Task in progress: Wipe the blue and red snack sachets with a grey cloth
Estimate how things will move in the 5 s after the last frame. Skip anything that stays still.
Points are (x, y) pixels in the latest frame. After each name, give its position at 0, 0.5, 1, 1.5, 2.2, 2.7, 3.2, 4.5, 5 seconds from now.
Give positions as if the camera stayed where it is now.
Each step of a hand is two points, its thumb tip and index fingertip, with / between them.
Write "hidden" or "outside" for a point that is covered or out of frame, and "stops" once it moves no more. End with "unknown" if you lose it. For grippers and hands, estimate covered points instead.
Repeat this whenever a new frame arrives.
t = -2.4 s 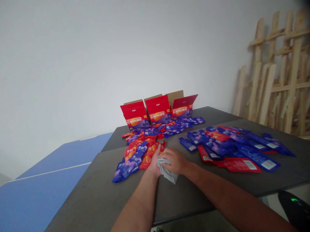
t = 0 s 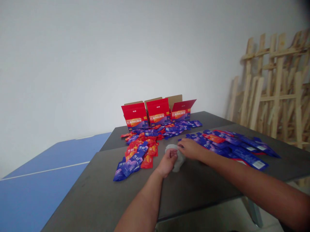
grey cloth: (176, 159) (177, 150) (178, 149) (178, 164) (174, 160) (177, 161) (177, 163) (176, 163) (178, 156)
red snack sachet: (191, 147) (202, 150) stops
red snack sachet: hidden (151, 142) (156, 141) (169, 137) (160, 147) (158, 149) (167, 153) (168, 156) (164, 152)
left hand: (178, 155)/(178, 152) (182, 168)/(181, 157) (181, 161)/(181, 155) (177, 156)/(177, 154) (162, 146)/(163, 143) (156, 145)/(160, 143) (169, 151)/(170, 145) (168, 149)/(172, 148) (163, 147)/(168, 147)
right hand: (178, 147)/(178, 147) (144, 156)/(148, 150) (157, 155)/(155, 152) (171, 139)/(170, 136) (171, 150)/(170, 143) (171, 150)/(169, 148) (171, 154)/(169, 151) (170, 152)/(169, 149) (176, 142)/(177, 140)

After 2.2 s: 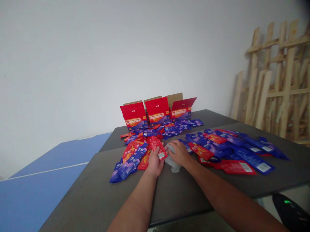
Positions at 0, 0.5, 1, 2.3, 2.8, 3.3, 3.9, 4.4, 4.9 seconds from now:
grey cloth: (173, 161) (175, 162) (175, 164) (174, 164) (177, 157) (170, 172) (175, 162) (173, 168) (173, 165)
red snack sachet: (158, 148) (156, 150) (164, 154) (165, 158) (162, 153) (163, 150) (166, 161) (160, 151) (162, 155)
left hand: (160, 146)/(162, 144) (154, 146)/(158, 144) (166, 152)/(168, 146) (166, 150)/(170, 149) (160, 147)/(167, 148) (161, 147)/(169, 149) (167, 150)/(171, 156) (158, 146)/(165, 150) unknown
right hand: (170, 150)/(169, 144) (169, 151)/(168, 149) (170, 155)/(167, 152) (169, 153)/(167, 149) (175, 143)/(176, 140) (163, 162)/(160, 160) (172, 146)/(172, 145) (166, 154)/(166, 152) (169, 148)/(169, 147)

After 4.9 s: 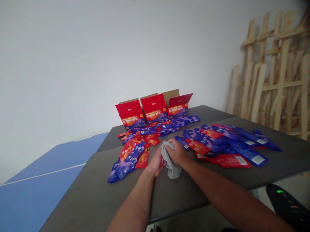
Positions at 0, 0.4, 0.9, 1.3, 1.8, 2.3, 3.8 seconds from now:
grey cloth: (170, 162) (173, 157) (173, 158) (173, 163) (177, 159) (171, 169) (171, 163)
red snack sachet: (160, 153) (162, 157) (155, 148) (158, 148) (164, 152) (159, 149) (164, 159)
right hand: (166, 146)/(166, 144) (170, 140)/(171, 140) (168, 143)/(168, 142) (167, 153)/(164, 151) (172, 142)/(171, 140) (164, 159)/(160, 158) (165, 150)/(163, 147)

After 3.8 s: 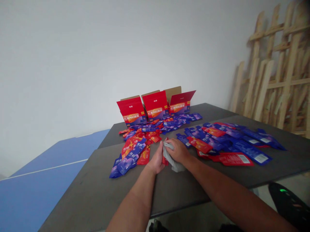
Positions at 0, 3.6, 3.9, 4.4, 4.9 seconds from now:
grey cloth: (172, 160) (178, 155) stops
red snack sachet: (165, 156) (198, 130) stops
blue snack sachet: hidden (188, 114) (184, 120) (177, 128) (171, 137)
left hand: (163, 142)/(174, 146) (178, 156)/(175, 146) (177, 157)/(175, 147) (179, 156)/(176, 146) (172, 146)/(172, 143)

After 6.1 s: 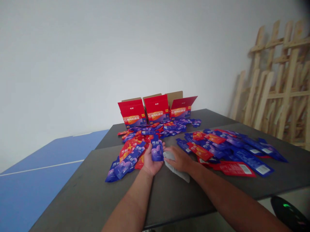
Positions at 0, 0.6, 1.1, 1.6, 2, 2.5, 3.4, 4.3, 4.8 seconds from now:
grey cloth: (175, 167) (178, 163) (176, 162) (176, 168) (179, 159) (171, 174) (178, 156) (178, 165) (180, 158)
blue snack sachet: (157, 150) (164, 157) (160, 152) (164, 156) (166, 157) (162, 150) (163, 154) (165, 157) (164, 157)
left hand: (152, 144)/(161, 142) (163, 148)/(169, 150) (157, 145)/(164, 144) (163, 147)/(170, 150) (165, 148)/(170, 151) (161, 146)/(167, 150) (162, 148)/(169, 149) (164, 148)/(166, 146) (163, 149)/(168, 148)
right hand: (166, 159)/(163, 152) (169, 150)/(168, 148) (170, 150)/(169, 146) (166, 155)/(163, 152) (175, 141)/(174, 139) (161, 163)/(158, 161) (177, 140)/(176, 139) (169, 154)/(166, 152) (175, 144)/(172, 142)

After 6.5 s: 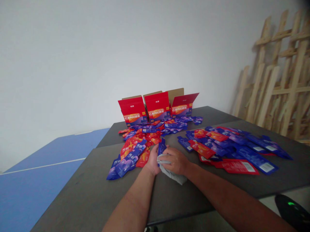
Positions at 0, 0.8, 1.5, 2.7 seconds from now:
grey cloth: (172, 172) (174, 165) (175, 158) (177, 163)
blue snack sachet: (161, 150) (158, 153) (166, 160) (169, 142)
left hand: (161, 143)/(169, 147) (157, 142)/(165, 142) (168, 145)/(171, 154) (160, 141)/(165, 144)
right hand: (162, 163)/(158, 161) (166, 151)/(164, 148) (172, 143)/(170, 141) (173, 145)/(171, 145)

